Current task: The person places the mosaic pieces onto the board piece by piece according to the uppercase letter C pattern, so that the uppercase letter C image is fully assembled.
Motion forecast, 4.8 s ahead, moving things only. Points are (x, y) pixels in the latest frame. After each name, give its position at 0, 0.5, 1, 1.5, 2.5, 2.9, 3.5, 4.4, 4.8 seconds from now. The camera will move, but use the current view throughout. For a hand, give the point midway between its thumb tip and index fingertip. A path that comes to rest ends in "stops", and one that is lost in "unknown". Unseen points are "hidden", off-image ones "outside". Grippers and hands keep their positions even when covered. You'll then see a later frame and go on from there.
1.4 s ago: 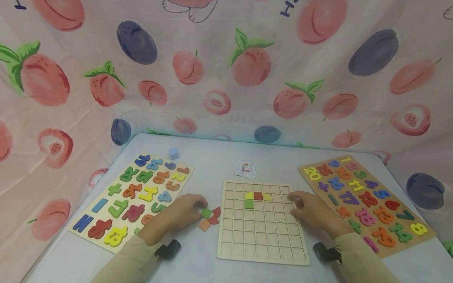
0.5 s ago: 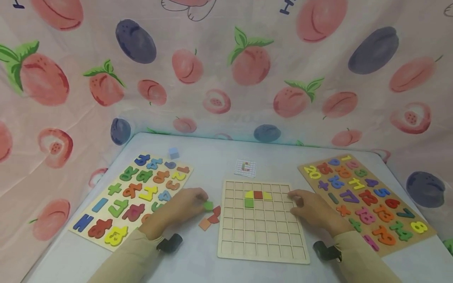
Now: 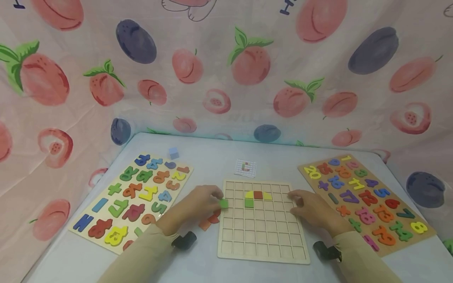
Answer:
green square mosaic tile: (224, 204) (236, 206) (244, 212) (247, 213) stops
left hand: (224, 203) (236, 205) (244, 210) (247, 211) (249, 211) (248, 212) (245, 212) (236, 205) (222, 205)

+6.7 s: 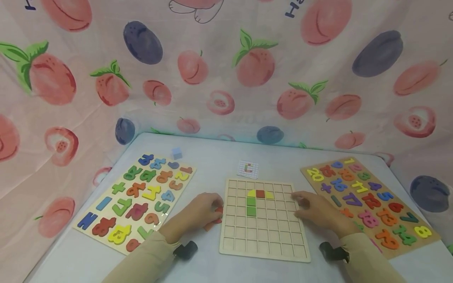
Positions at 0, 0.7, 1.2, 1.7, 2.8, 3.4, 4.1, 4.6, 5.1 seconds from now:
red quarter-circle mosaic tile: (220, 210) (220, 207) (219, 206) (219, 205) (217, 203) (226, 201) (241, 209) (248, 213) (251, 218)
left hand: (224, 209) (224, 209) (220, 205) (219, 203) (221, 202) (231, 202) (245, 210) (252, 216) (255, 219)

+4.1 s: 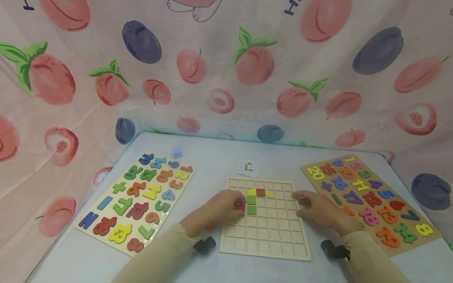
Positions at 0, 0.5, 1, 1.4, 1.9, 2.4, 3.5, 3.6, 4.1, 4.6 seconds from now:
red quarter-circle mosaic tile: (241, 208) (248, 212) (251, 217) (252, 219) stops
left hand: (245, 209) (253, 215) (255, 218) (256, 219) (254, 218) (254, 219) (254, 217) (254, 216) (242, 211) (223, 208)

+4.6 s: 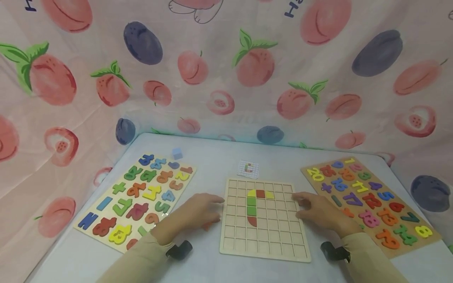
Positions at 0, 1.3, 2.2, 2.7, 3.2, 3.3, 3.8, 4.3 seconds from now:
orange square mosaic tile: (207, 227) (207, 227) (208, 223) (208, 222) (208, 222) (209, 222) (214, 216) (224, 212)
left hand: (223, 209) (208, 220) (209, 220) (208, 219) (209, 220) (210, 220) (214, 214) (225, 211)

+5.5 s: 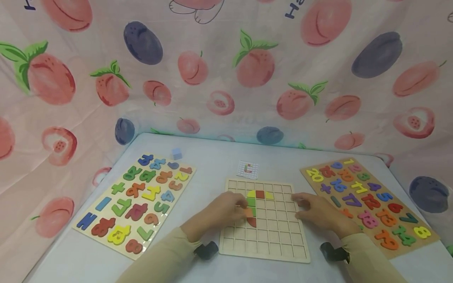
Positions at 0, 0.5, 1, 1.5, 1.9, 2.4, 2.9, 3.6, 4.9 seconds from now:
orange square mosaic tile: (248, 212) (257, 215) (260, 219) (261, 221) stops
left hand: (247, 211) (257, 215) (261, 217) (263, 219) (262, 219) (261, 219) (262, 221) (260, 219) (228, 208)

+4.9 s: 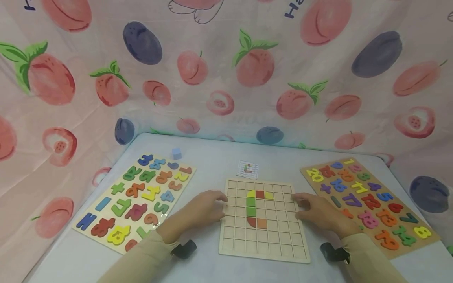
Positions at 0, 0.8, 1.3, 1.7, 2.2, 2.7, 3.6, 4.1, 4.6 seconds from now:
red quarter-circle mosaic tile: hidden (215, 216) (216, 217) (217, 217) (217, 214) (220, 213) (239, 214) (249, 219) (258, 221)
left hand: (227, 208) (220, 214) (219, 215) (220, 215) (218, 214) (223, 212) (241, 215) (251, 219) (260, 221)

